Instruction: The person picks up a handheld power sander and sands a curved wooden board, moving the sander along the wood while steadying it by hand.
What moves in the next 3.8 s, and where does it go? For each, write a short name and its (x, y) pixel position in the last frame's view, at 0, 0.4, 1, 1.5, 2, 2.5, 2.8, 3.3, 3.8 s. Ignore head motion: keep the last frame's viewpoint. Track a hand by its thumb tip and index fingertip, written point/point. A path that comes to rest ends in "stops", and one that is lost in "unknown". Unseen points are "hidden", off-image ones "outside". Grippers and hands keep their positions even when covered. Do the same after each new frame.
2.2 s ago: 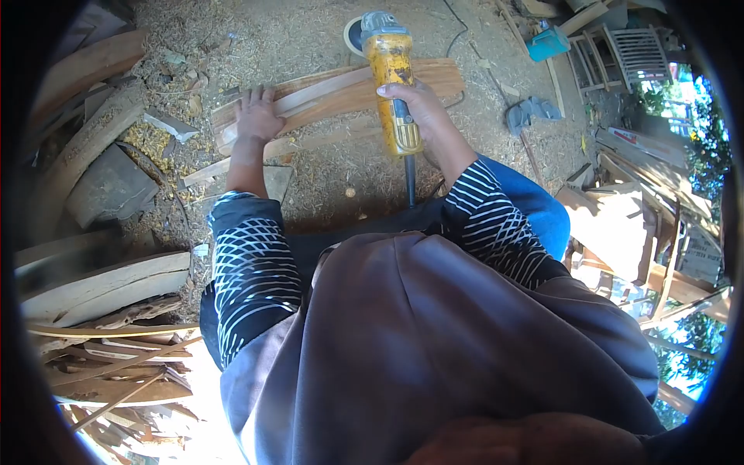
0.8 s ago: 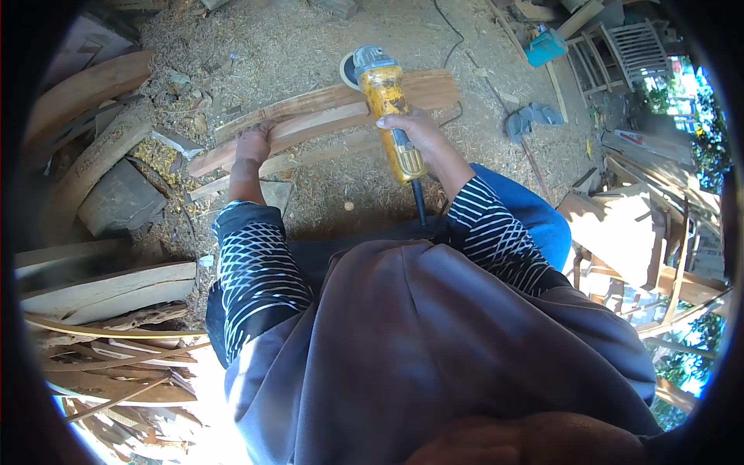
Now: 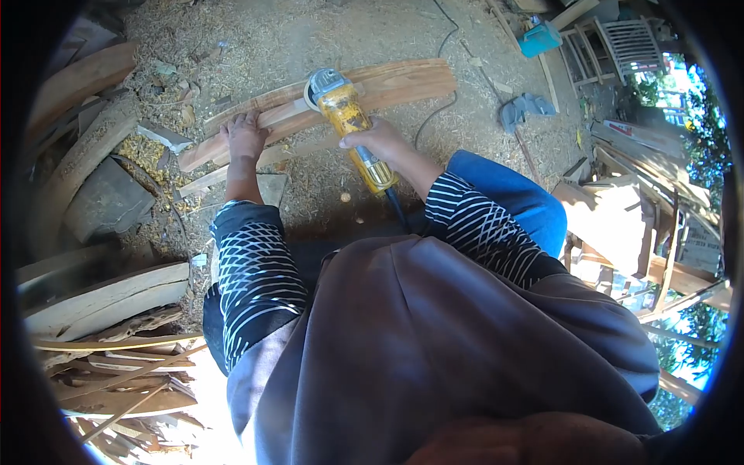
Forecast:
yellow handheld power sander: (350, 126) (400, 116) (344, 129) (404, 108) (367, 103) (349, 113) (330, 118) (348, 107) (373, 98)
narrow pale curved wooden strip: (270, 117) (277, 114) (271, 116) (272, 115) (264, 118) (269, 118) (265, 119) (271, 120) (295, 110)
left hand: (267, 130)/(257, 111) (267, 130)/(257, 112) (267, 129)/(256, 113) (267, 128)/(256, 111) (187, 143)/(185, 161) (202, 140)/(202, 154) (203, 146)/(181, 154) (191, 139)/(199, 142) (236, 143)/(221, 123)
right hand: (344, 145)/(350, 131) (387, 128)/(394, 123) (338, 146)/(345, 135) (391, 118)/(395, 115) (355, 117)/(358, 108) (339, 127)/(344, 116) (320, 135)/(328, 123) (336, 124)/(343, 112) (360, 112)/(367, 102)

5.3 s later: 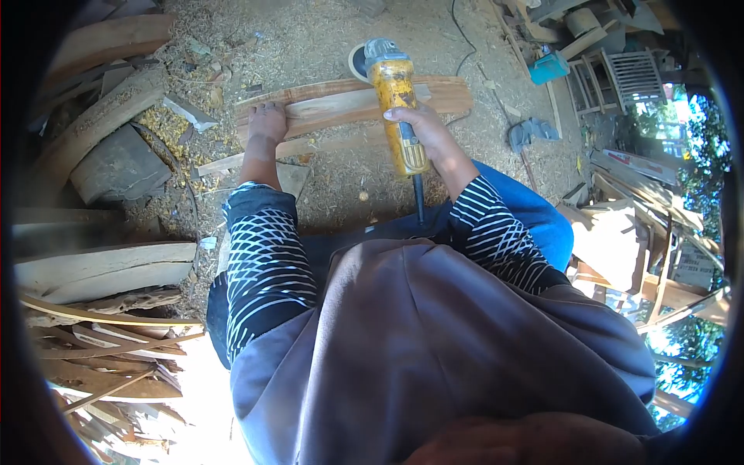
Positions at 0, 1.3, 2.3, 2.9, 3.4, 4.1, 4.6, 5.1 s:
yellow handheld power sander: (398, 105) (347, 124) (305, 135) (334, 130) (357, 126) (396, 115) (425, 105) (428, 98)
narrow pale curved wooden strip: (343, 102) (337, 101) (329, 103) (340, 97) (343, 100) (347, 91) (358, 85) (350, 87)
left hand: (284, 124)/(279, 101) (274, 130)/(265, 106) (226, 142)/(220, 139) (272, 129)/(265, 106) (272, 128)/(270, 109) stops
right hand: (388, 115)/(388, 107) (340, 138)/(343, 129) (298, 151)/(304, 140) (326, 146)/(333, 135) (349, 138)/(355, 128) (386, 124)/(391, 120) (415, 109)/(417, 111) (417, 103)/(418, 103)

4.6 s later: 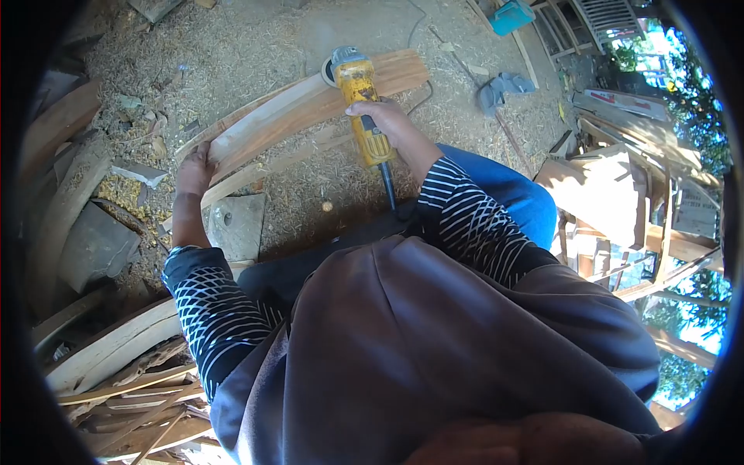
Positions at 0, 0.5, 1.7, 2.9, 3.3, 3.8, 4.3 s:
yellow handheld power sander: (362, 102) (362, 94) (311, 130) (282, 165) (325, 136) (292, 161) (319, 136)
narrow pale curved wooden strip: (276, 107) (269, 111) (244, 133) (260, 128) (259, 129) (261, 128) (257, 122)
left hand: (213, 164)/(208, 143) (209, 165)/(204, 144) (205, 175)/(200, 155) stops
right hand: (349, 112)/(356, 109) (348, 106)/(354, 101) (297, 150)/(305, 137) (278, 185)/(284, 172) (314, 157)/(324, 141) (288, 184)/(294, 166) (310, 156)/(318, 140)

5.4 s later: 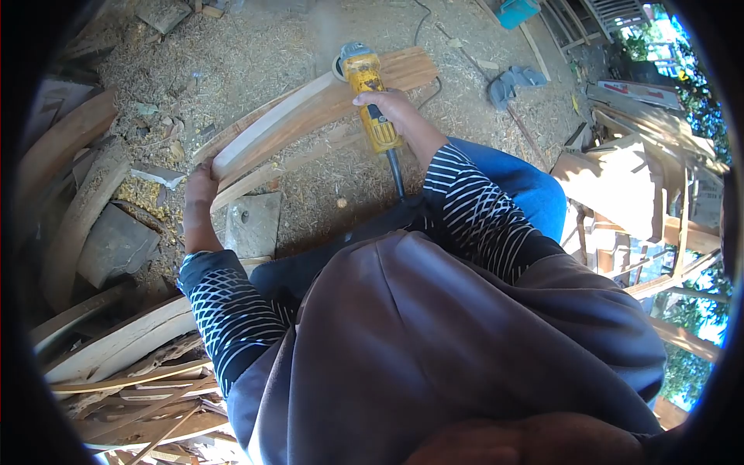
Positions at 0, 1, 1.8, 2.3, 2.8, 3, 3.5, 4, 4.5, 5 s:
yellow handheld power sander: (370, 95) (356, 113) (334, 128) (395, 92) (362, 107) (392, 92) (385, 96) (381, 100) (375, 108) (390, 100)
right hand: (356, 102)/(365, 101) (345, 127)/(351, 120) (330, 142)/(336, 133) (381, 96)/(388, 97) (354, 116)/(362, 110) (377, 96)/(383, 98) (373, 99)/(377, 102) (370, 106)/(373, 107) (364, 111)/(366, 113) (378, 103)/(382, 106)

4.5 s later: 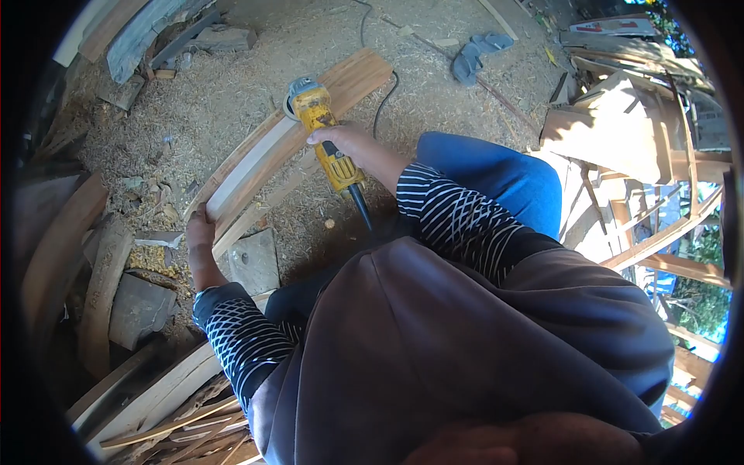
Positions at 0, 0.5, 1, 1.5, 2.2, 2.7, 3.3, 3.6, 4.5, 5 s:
yellow handheld power sander: (323, 131) (337, 119) (307, 124) (287, 146) (217, 235) (217, 222) (358, 82) (372, 72) (301, 144) (302, 156)
narrow pale curved wooden strip: (252, 158) (253, 157) (253, 158) (244, 167) (234, 187) (234, 187) (252, 150) (255, 154) (230, 180) (230, 184)
left hand: (210, 221)/(205, 203) (211, 222)/(205, 203) (213, 222)/(205, 202) (200, 235)/(186, 227) (209, 242)/(224, 222) (210, 232)/(225, 212) (231, 156)/(255, 176) (225, 155)/(237, 168) (243, 183)/(224, 174) (243, 186)/(225, 176)
right hand: (311, 140)/(318, 138) (324, 127)/(332, 126) (299, 139)/(306, 131) (277, 163)/(286, 150) (220, 245)/(229, 234) (221, 235)/(229, 219) (344, 89)/(353, 83) (360, 78)/(367, 76) (295, 163)/(302, 147) (298, 175)/(305, 158)

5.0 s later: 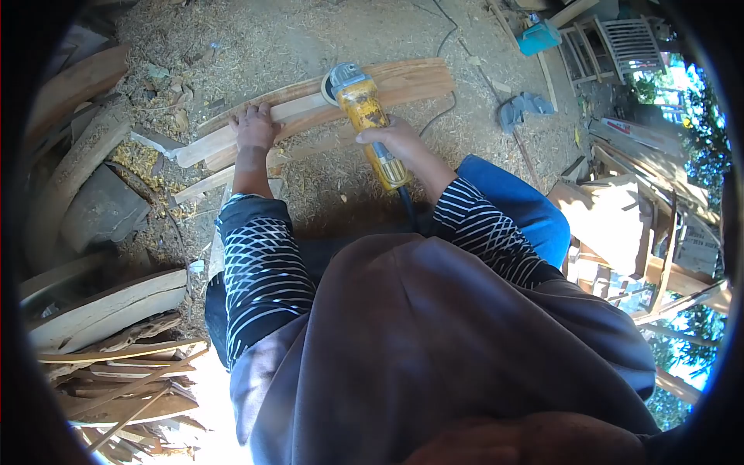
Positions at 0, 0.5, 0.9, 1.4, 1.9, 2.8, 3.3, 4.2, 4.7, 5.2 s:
yellow handheld power sander: (369, 123) (392, 115) (354, 132) (403, 116) (363, 123) (384, 99) (400, 97) (425, 92) stops
narrow pale curved wooden strip: (267, 117) (276, 112) (269, 113) (272, 113) (272, 114) (292, 108) (304, 105) (317, 103) (319, 93) (319, 99)
left hand: (280, 125)/(265, 108) (280, 125)/(267, 107) (264, 130)/(250, 108) (264, 131)/(252, 111) (264, 131)/(249, 109) (248, 133)/(207, 136) (254, 129)/(245, 114) (275, 129)/(263, 102) (276, 121)/(280, 98) (288, 122)/(270, 104)
right hand: (360, 139)/(366, 127) (381, 130)/(386, 121) (349, 149)/(356, 135) (392, 126)/(397, 121) (355, 139)/(363, 127) (372, 108)/(377, 101) (387, 102)/(391, 97) (415, 95)/(418, 90) stops

